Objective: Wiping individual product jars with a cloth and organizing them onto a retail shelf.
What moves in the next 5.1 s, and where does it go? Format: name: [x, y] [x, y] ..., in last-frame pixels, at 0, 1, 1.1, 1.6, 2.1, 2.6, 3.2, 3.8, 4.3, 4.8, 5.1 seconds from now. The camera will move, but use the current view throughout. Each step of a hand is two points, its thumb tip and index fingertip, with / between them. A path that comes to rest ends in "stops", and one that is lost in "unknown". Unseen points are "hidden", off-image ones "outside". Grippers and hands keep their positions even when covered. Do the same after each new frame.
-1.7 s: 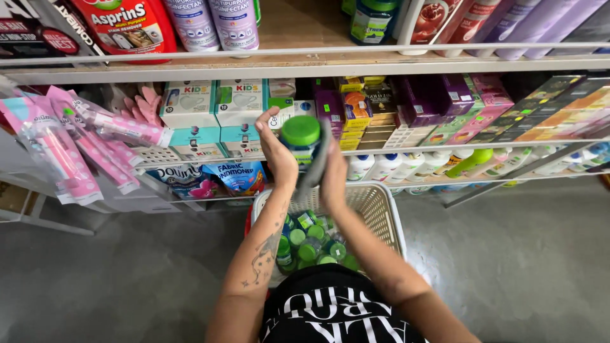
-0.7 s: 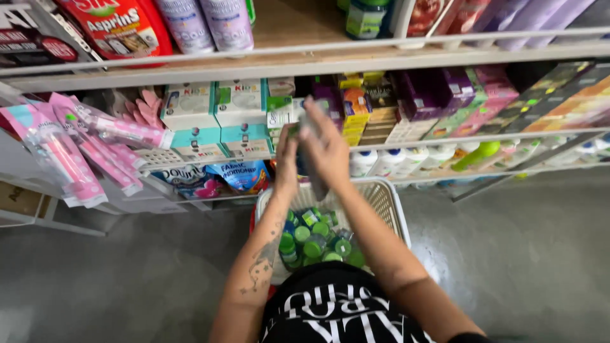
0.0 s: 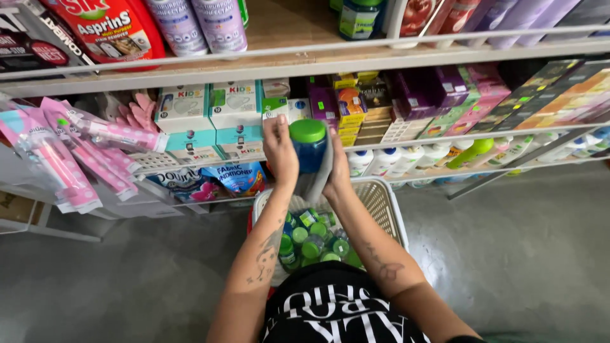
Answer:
blue gel jar with green lid: [309, 145] [306, 148] [313, 146] [302, 139] [299, 133] [308, 131] outside outside outside hidden hidden
gray cleaning cloth: [320, 176] [323, 176] [322, 175] [326, 149] [316, 133] [327, 154] [305, 77] [301, 45] [302, 49] [303, 181] [304, 237]
left hand: [283, 121]/[291, 125] [282, 121]/[291, 120] [289, 123]/[294, 125] [271, 126]/[294, 117] [288, 123]/[296, 117] [306, 122]/[298, 112] [308, 28]/outside [262, 8]/outside [257, 29]/[243, 2] [269, 117]/[264, 108] [290, 235]/[296, 235]
right hand: [331, 131]/[313, 129] [332, 133]/[315, 125] [340, 134]/[323, 127] [329, 123]/[314, 116] [312, 137]/[322, 112] [344, 125]/[326, 114] [291, 42]/outside [279, 21]/outside [276, 27]/[298, 3] unknown

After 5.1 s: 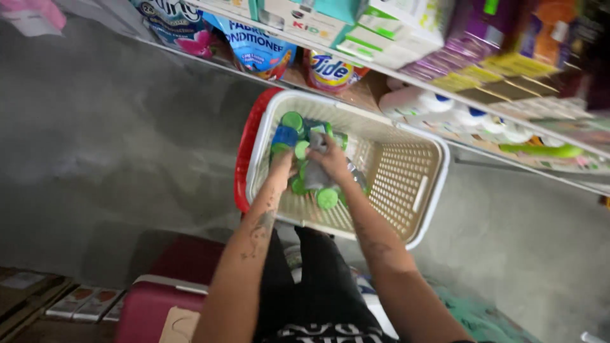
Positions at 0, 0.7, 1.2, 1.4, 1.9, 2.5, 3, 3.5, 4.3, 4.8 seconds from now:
blue gel jar with green lid: hidden hidden [319, 167] [337, 148] [342, 90] [385, 99] [419, 134] [400, 109] [401, 123] [414, 107]
gray cleaning cloth: [316, 167] [304, 136] [346, 165] [384, 172] [466, 175] [402, 169] [485, 161] [417, 123] [419, 183] [447, 142]
left hand: [298, 149]/[303, 151] [291, 147]/[287, 147] [317, 185]/[310, 142] [343, 173]/[325, 128] [347, 93]/[361, 69] [356, 90]/[370, 66] [416, 175]/[423, 94] [416, 160]/[411, 84] [414, 120]/[417, 90] [434, 146]/[413, 60]
right hand: [307, 152]/[320, 133] [292, 133]/[317, 129] [340, 166]/[356, 135] [400, 163]/[395, 131] [366, 206]/[438, 147] [476, 130]/[462, 81] [517, 137]/[521, 115] [441, 118]/[461, 87] [423, 157]/[475, 110] [479, 154]/[478, 119]

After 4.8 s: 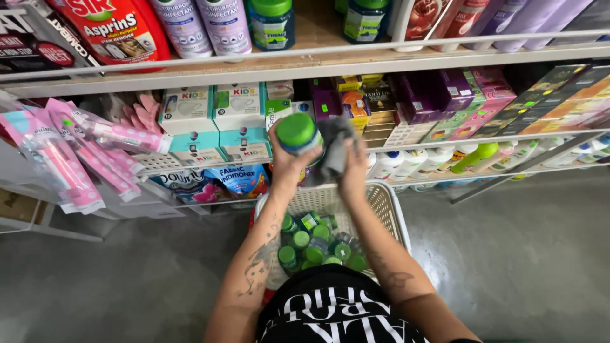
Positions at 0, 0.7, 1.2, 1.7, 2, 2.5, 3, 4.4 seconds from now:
blue gel jar with green lid: [299, 137] [297, 139] [295, 140] [300, 140] [295, 151] [299, 149] [311, 152] [312, 139]
gray cleaning cloth: [334, 148] [321, 122] [310, 171] [309, 184] [349, 131] [317, 150] [318, 196] [322, 178]
left hand: [317, 148]/[289, 121] [309, 151]/[301, 125] [296, 139]/[306, 129] [272, 131]/[304, 129] [258, 134]/[281, 128] [263, 132]/[288, 128] [263, 126]/[297, 120] [291, 130]/[294, 121]
right hand: [345, 143]/[343, 132] [299, 149]/[302, 132] [304, 158]/[303, 132] [312, 160]/[328, 126] [356, 130]/[361, 118] [323, 133]/[317, 131] [336, 137]/[316, 131] [339, 137]/[323, 133]

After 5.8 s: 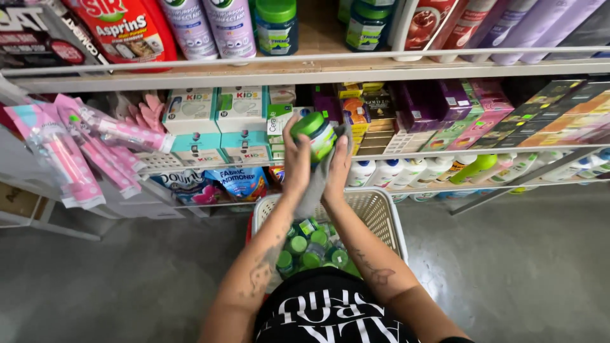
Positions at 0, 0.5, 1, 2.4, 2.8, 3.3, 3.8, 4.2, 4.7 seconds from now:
blue gel jar with green lid: [276, 29] [276, 29] [276, 29] [276, 29] [276, 29] [276, 29] [276, 29] [276, 29] [297, 16]
blue gel jar with green lid: [315, 137] [313, 167] [317, 157] [317, 48] outside outside outside outside outside
gray cleaning cloth: [315, 186] [331, 184] [329, 179] [326, 132] [316, 74] [320, 71] [323, 75] stops
left hand: [298, 131]/[299, 117] [302, 135]/[301, 114] [303, 134]/[297, 109] [275, 37]/[277, 18] [302, 35]/outside [292, 43]/outside [297, 40]/outside [300, 40]/outside [308, 37]/[280, 14]
right hand: [345, 140]/[331, 131] [309, 137]/[305, 124] [330, 131]/[325, 124] [309, 86]/[343, 29] [291, 11]/outside [307, 3]/outside [309, 2]/outside outside [303, 21]/[324, 12]

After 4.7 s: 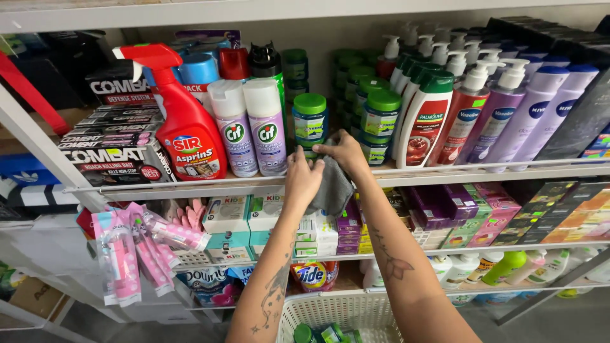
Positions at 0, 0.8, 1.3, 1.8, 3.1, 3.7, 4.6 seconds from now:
blue gel jar with green lid: [311, 152] [306, 120] [304, 109] [306, 106] hidden hidden hidden
blue gel jar with green lid: [310, 119] [306, 96] [302, 90] [303, 87] hidden hidden hidden
gray cleaning cloth: [332, 187] [326, 156] [322, 152] [322, 151] [339, 237] outside outside
left hand: [320, 160]/[298, 145] [318, 117]/[313, 117] [297, 108]/[303, 115] [291, 107]/[286, 115] [345, 249]/[307, 194] outside outside/[300, 342]
right hand: [315, 148]/[332, 140] [321, 122]/[322, 121] [315, 122]/[314, 116] [316, 124]/[314, 113] [319, 197]/[325, 186] outside outside/[314, 337]

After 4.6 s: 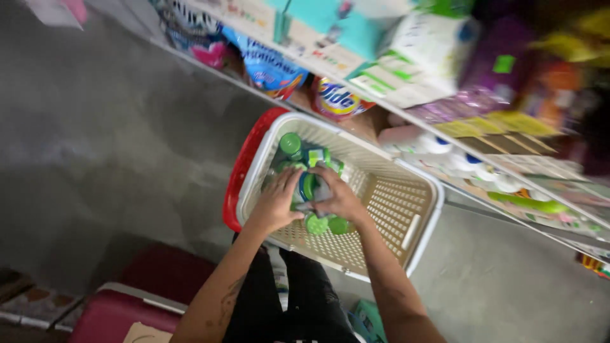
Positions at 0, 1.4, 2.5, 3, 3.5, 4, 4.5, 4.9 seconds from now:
blue gel jar with green lid: [303, 188] hidden [427, 153] [438, 159] [432, 181] [436, 157] [409, 180] [401, 155]
gray cleaning cloth: [321, 191] [445, 160] [489, 148] [445, 182] [518, 161] [442, 192] [494, 195] [471, 210]
left hand: [301, 209]/[299, 167] [400, 179]/[426, 121] [419, 131]/[422, 104] [451, 143]/[453, 107] [430, 126]/[438, 110] [446, 114]/[439, 117] [441, 145]/[440, 135] [418, 116]/[425, 111]
right hand: [313, 206]/[314, 168] [438, 164]/[435, 134] [515, 157]/[525, 99] [506, 152]/[471, 122] [541, 182]/[553, 122] [504, 171]/[475, 125] [491, 197]/[543, 149] [477, 204]/[515, 155]

